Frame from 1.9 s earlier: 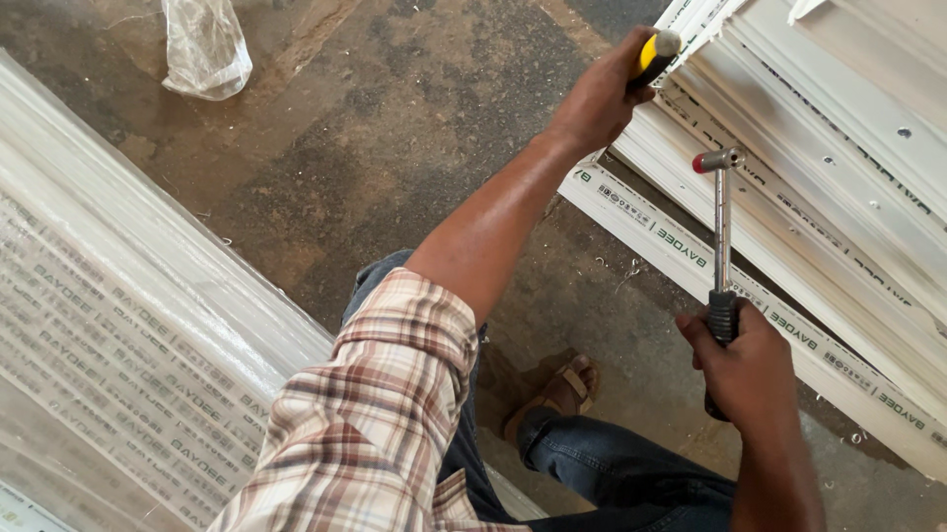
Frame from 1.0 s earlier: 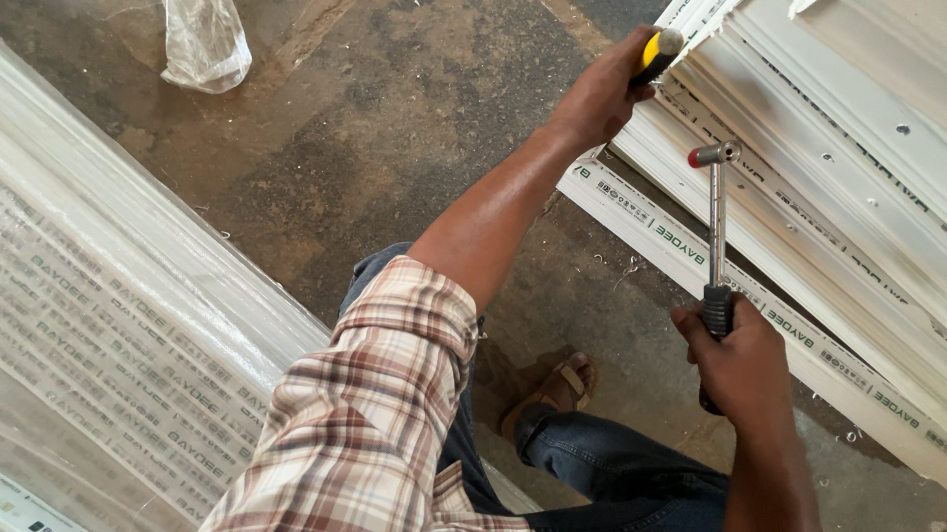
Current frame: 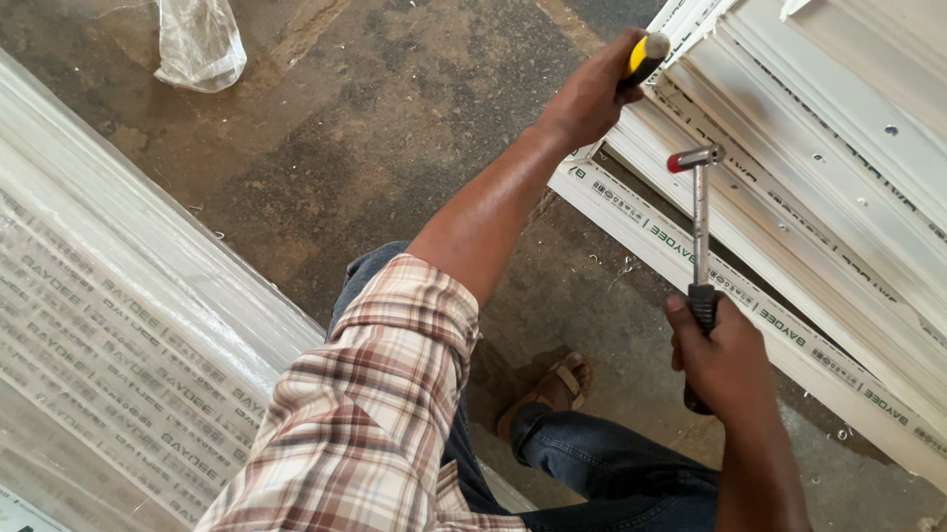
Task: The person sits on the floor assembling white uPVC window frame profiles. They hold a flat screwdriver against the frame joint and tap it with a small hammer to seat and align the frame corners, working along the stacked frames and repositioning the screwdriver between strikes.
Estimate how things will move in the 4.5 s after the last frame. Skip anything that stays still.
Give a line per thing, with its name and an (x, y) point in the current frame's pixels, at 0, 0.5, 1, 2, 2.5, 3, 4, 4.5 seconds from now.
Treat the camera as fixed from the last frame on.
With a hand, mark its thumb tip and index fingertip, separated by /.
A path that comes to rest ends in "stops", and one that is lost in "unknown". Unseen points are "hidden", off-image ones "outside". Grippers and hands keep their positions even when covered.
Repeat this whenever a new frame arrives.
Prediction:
yellow and black handled flat chisel: (636, 68) (636, 76) (640, 82) (637, 80) (583, 32) (612, 54) (636, 76) (634, 76)
small red-tipped hammer with black grip: (700, 263) (763, 222) (700, 181) (739, 169) (755, 197) (743, 195) (671, 171) (714, 177)
left hand: (638, 84)/(652, 43) (640, 94)/(648, 50) (641, 105)/(651, 69) (637, 101)/(646, 63) (583, 51)/(593, 15) (618, 76)/(617, 39) (630, 98)/(640, 64) (623, 97)/(641, 66)
right hand: (669, 301)/(681, 327) (708, 269)/(702, 257) (666, 237)/(686, 243) (692, 250)/(708, 257) (715, 270)/(726, 285) (708, 272)/(721, 285) (655, 246)/(673, 251) (683, 255)/(697, 263)

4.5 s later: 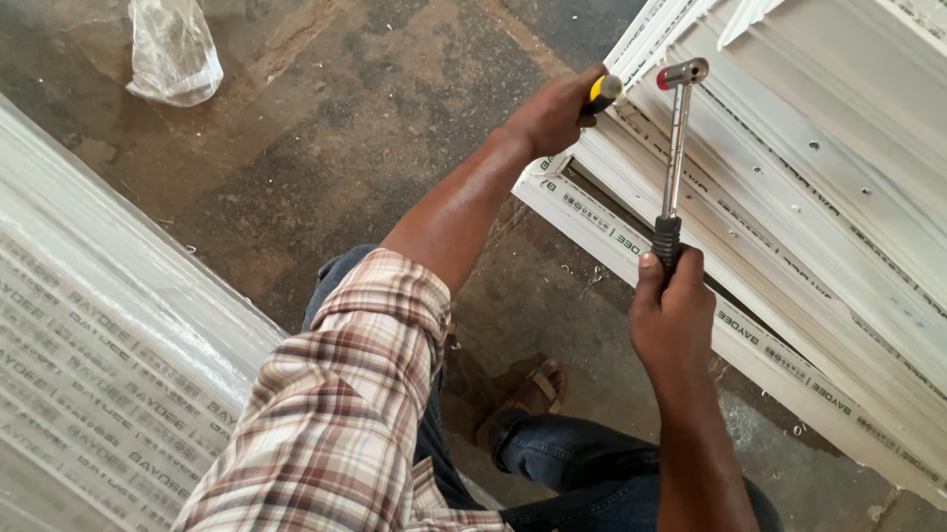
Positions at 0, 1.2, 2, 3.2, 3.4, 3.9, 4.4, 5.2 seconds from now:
yellow and black handled flat chisel: (598, 98) (592, 74) (604, 104) (594, 57) (607, 83) (585, 74) (564, 120) (752, 298)
small red-tipped hammer with black grip: (672, 186) (669, 200) (668, 199) (726, 206) (732, 209) (610, 311) (656, 449) outside
left hand: (588, 116)/(604, 89) (596, 91)/(603, 57) (603, 118)/(616, 92) (596, 81)/(587, 47) (597, 102)/(600, 67) (580, 88)/(583, 65) (581, 145)/(580, 111) (739, 328)/(754, 298)
right hand: (647, 257)/(660, 264) (654, 265)/(671, 265) (651, 267)/(665, 269) (689, 265)/(690, 272) (698, 270)/(703, 277) (613, 324)/(628, 326) (613, 299)/(612, 301) outside

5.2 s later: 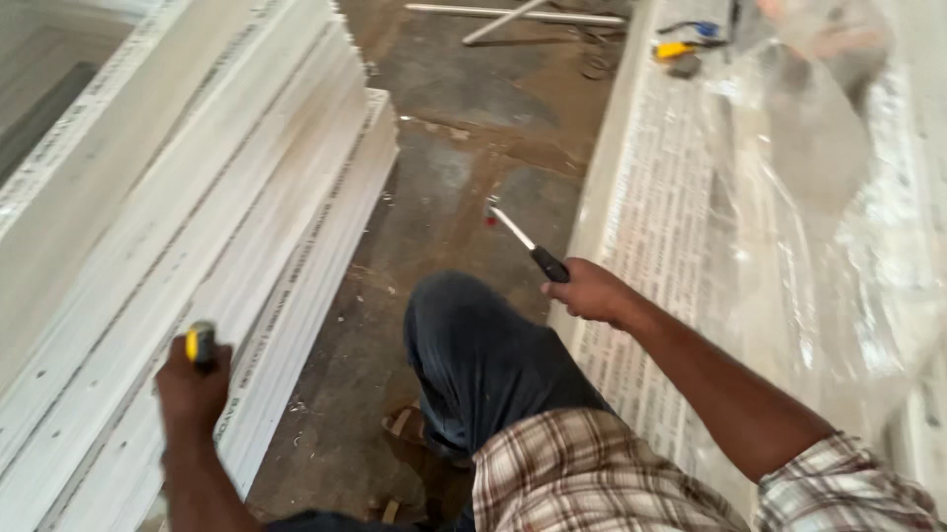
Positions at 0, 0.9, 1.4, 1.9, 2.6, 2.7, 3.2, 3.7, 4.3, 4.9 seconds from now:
yellow and black handled flat chisel: (200, 349) (355, 410) (378, 381) (368, 158) (409, 125) (414, 140) (425, 144) (410, 64) (394, 68) (311, 61)
small red-tipped hammer with black grip: (527, 242) (560, 191) (596, 159) (576, 162) (548, 125) hidden hidden hidden (547, 25) outside
left hand: (232, 346)/(204, 342) (374, 414)/(359, 391) (389, 382)/(381, 377) (389, 152)/(362, 157) (414, 102)/(414, 120) (419, 117)/(419, 133) (421, 125)/(427, 138) (425, 48)/(417, 55) (403, 58)/(385, 61) (308, 50)/(283, 73)
right hand: (543, 288)/(559, 296) (588, 200)/(598, 198) (622, 164)/(633, 159) (599, 167)/(609, 168) (573, 195)/(581, 197) (554, 196)/(562, 198) (502, 223)/(510, 225) (535, 181)/(540, 184) (566, 28)/(567, 33) (454, 25)/(441, 29)

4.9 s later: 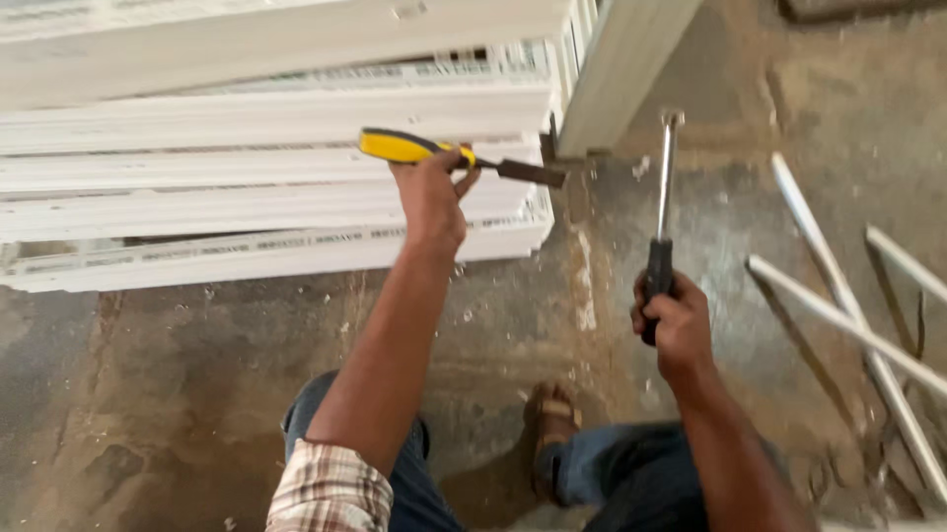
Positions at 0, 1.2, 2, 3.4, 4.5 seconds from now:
yellow and black handled flat chisel: (451, 155) (487, 111) (512, 130) (499, 158) (503, 151)
small red-tipped hammer with black grip: (663, 225) (666, 226) (614, 272) (510, 345) (496, 345)
left hand: (454, 147)/(417, 134) (510, 110)/(475, 97) (540, 126)/(507, 114) (524, 158)/(498, 148) (529, 151)/(499, 140)
right hand: (650, 301)/(640, 282) (664, 290)/(660, 284) (618, 317)/(633, 291) (541, 394)/(554, 364) (527, 387)/(541, 363)

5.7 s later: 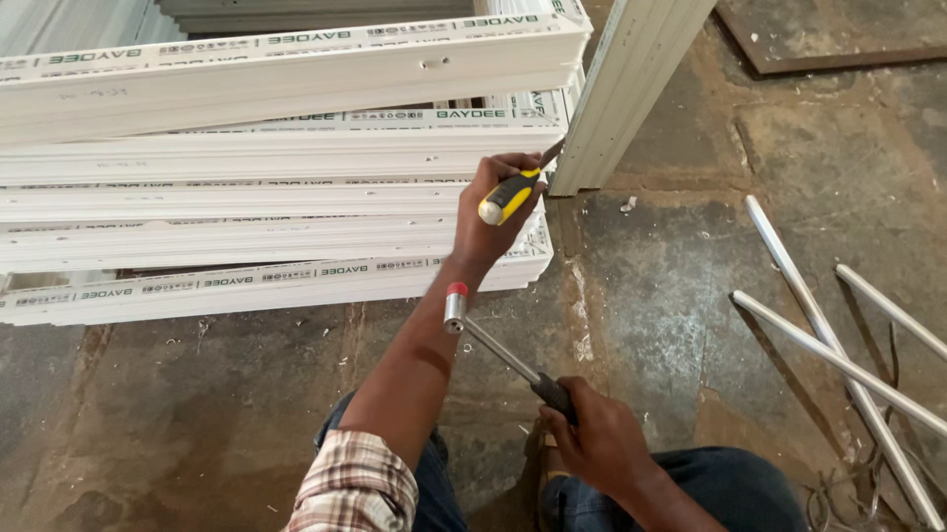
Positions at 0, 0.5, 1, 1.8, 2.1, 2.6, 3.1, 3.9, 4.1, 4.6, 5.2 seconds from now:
yellow and black handled flat chisel: (519, 185) (524, 189) (522, 192) (528, 196) (577, 239) (549, 226) (545, 222) (521, 213) stops
small red-tipped hammer with black grip: (521, 368) (561, 319) (557, 394) (588, 315) (680, 336) (678, 316) (663, 314) (539, 364) (540, 360) (546, 400) (553, 330)
left hand: (542, 186)/(517, 175) (546, 189)/(534, 168) (546, 191)/(535, 169) (552, 210)/(543, 173) (576, 249)/(585, 214) (551, 228)/(557, 196) (551, 223)/(555, 190) (543, 213)/(537, 194) stops
right hand: (545, 410)/(555, 386) (577, 366)/(593, 354) (600, 380)/(608, 367) (606, 373)/(626, 362) (668, 378)/(679, 372) (668, 361)/(676, 366) (659, 360)/(666, 365) (568, 403)/(583, 381) (564, 402)/(577, 380) (578, 429)/(595, 396) (582, 382)/(600, 375)

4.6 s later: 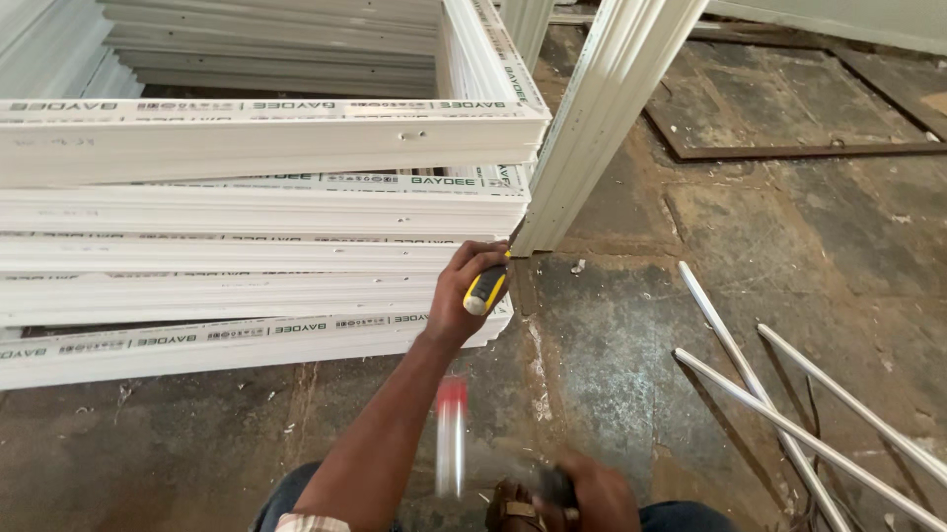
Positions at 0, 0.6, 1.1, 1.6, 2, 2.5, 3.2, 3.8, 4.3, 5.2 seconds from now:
yellow and black handled flat chisel: (491, 278) (486, 280) (505, 286) (521, 312) (509, 303) (493, 291) (484, 286) (478, 285) (478, 283) (480, 276)
small red-tipped hammer with black grip: (511, 465) (517, 391) (562, 431) (650, 358) (621, 357) (557, 394) (506, 409) (485, 503) (500, 411) (501, 420)
left hand: (508, 280)/(506, 259) (503, 282)/(504, 261) (505, 297)/(515, 273) (516, 308)/(531, 287) (507, 306)/(521, 280) (505, 290)/(509, 270) (503, 286)/(501, 267) (496, 286)/(492, 268) stops
right hand: (543, 495)/(559, 458) (546, 444)/(563, 437) (578, 456)/(587, 436) (632, 400)/(629, 418) (609, 405)/(612, 418) (572, 441)/(585, 431) (530, 462)/(549, 438) (516, 474)/(525, 468) (523, 450)/(536, 433) (532, 439)/(545, 434)

